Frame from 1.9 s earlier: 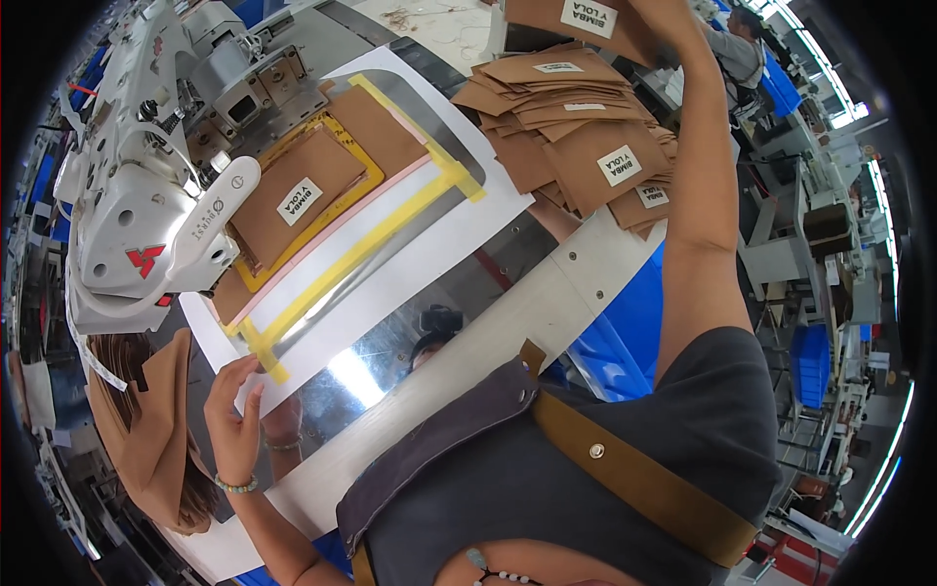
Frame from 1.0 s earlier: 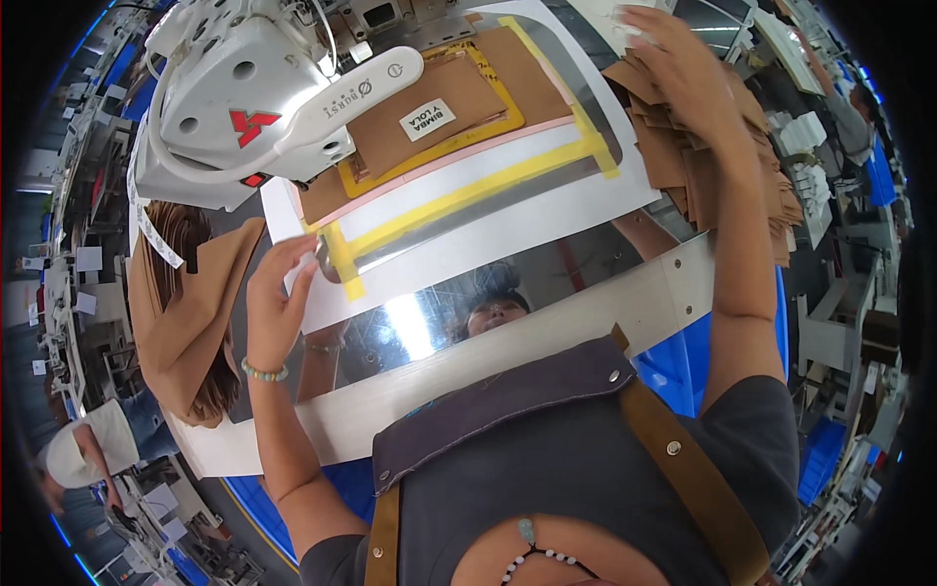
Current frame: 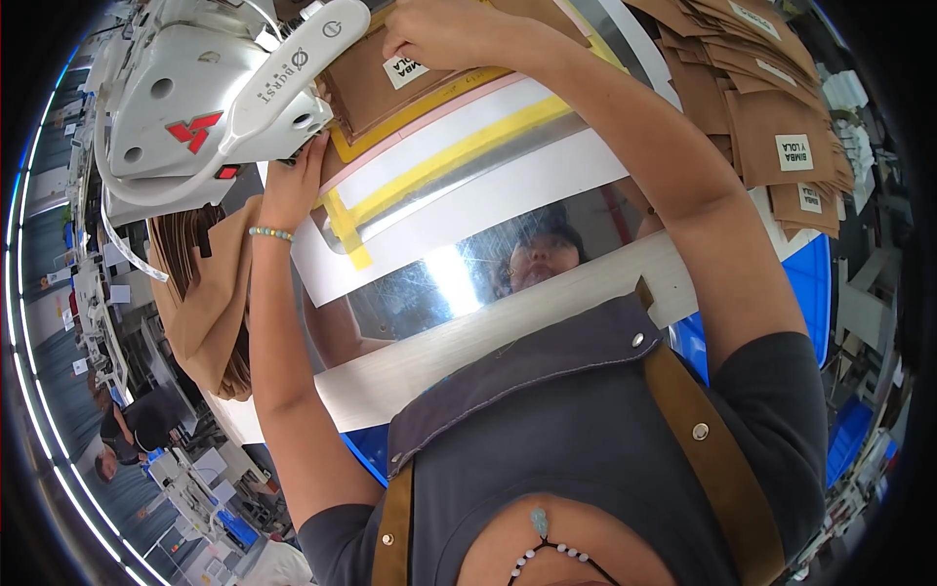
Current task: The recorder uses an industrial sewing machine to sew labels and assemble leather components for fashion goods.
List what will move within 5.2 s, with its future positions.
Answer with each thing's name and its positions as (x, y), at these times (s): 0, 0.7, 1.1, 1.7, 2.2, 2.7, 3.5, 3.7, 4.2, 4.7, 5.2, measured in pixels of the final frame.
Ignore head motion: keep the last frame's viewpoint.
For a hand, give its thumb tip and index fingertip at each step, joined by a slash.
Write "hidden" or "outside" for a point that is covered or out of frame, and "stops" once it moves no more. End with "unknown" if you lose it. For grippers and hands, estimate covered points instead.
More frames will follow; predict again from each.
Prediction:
brown leather pocket with white label: (400, 66) (401, 65) (400, 66) (407, 66) (410, 58) (414, 54) (412, 49) (413, 46) (420, 75) (440, 109) (442, 123)
yellow-taped sewing template: (454, 120) (454, 120) (454, 120) (454, 120) (454, 120) (454, 120) (454, 120) (454, 120) (445, 135) (445, 184) (456, 194)
left hand: (321, 136)/(326, 116) (334, 107)/(340, 74) (337, 112)/(343, 83) (335, 106)/(337, 81) (331, 115)/(333, 90) (319, 143)/(313, 119) (320, 132)/(319, 107) (320, 134)/(318, 109) (313, 136)/(311, 118) (294, 188)/(301, 170) (377, 187)/(385, 157)
right hand: (412, 53)/(405, 59) (403, 54)/(391, 60) (404, 60)/(396, 63) (386, 88)/(370, 91) (393, 105)/(360, 124) (386, 111)/(360, 129) (381, 104)/(363, 119) (383, 104)/(363, 118) (388, 91)/(359, 98) (406, 111)/(378, 126) (488, 61)/(457, 61)

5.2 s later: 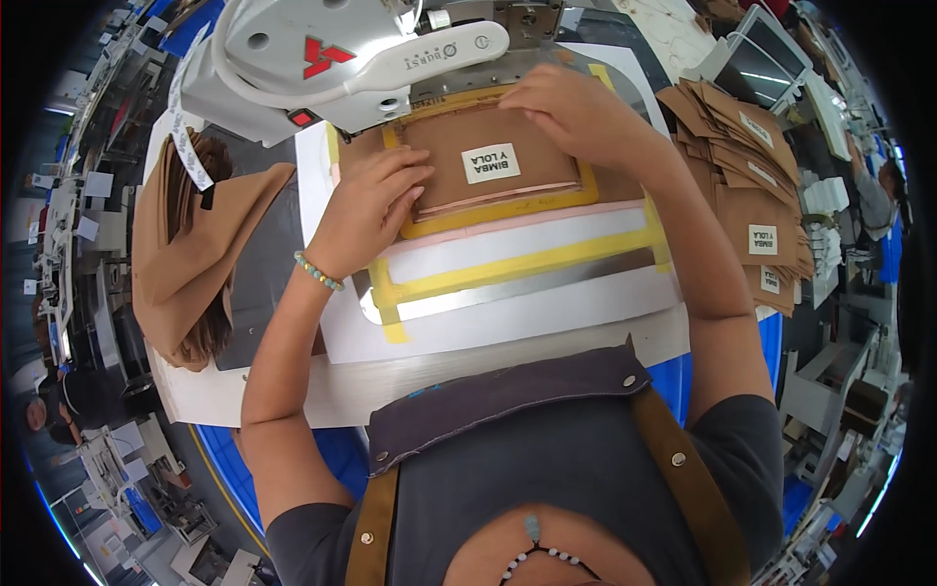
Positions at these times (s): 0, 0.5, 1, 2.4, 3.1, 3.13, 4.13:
brown leather pocket with white label: (490, 154) (487, 157) (489, 155) (401, 173) (358, 182) (359, 183) (352, 177)
yellow-taped sewing template: (498, 214) (497, 216) (493, 221) (416, 232) (386, 240) (386, 240) (381, 232)
left hand: (410, 193)/(425, 168) (427, 196)/(443, 155) (442, 189)/(448, 149) (430, 187)/(433, 152) (393, 189)/(402, 156) (389, 196)/(398, 163) (395, 237)/(413, 199)
right hand: (539, 116)/(512, 107) (567, 149)/(536, 119) (565, 153)/(511, 121) (476, 166)/(444, 137) (526, 168)/(501, 144) (522, 170)/(496, 148) (453, 222)/(423, 212)

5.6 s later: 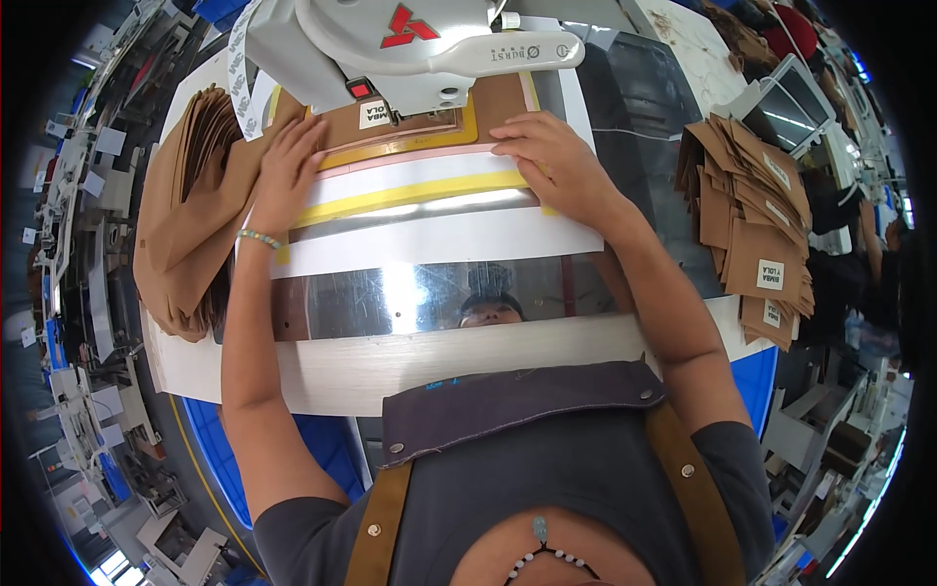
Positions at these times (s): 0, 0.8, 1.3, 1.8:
brown leather pocket with white label: (384, 111) (509, 95) stops
yellow-taped sewing template: (410, 151) (521, 146) stops
left hand: (319, 153)/(323, 124) (280, 136)/(281, 120) (382, 111)/(379, 106) (400, 112)/(393, 80)
right hand: (524, 158)/(501, 151) (647, 424)/(643, 412) (636, 417)/(628, 412) (661, 377)/(662, 377)

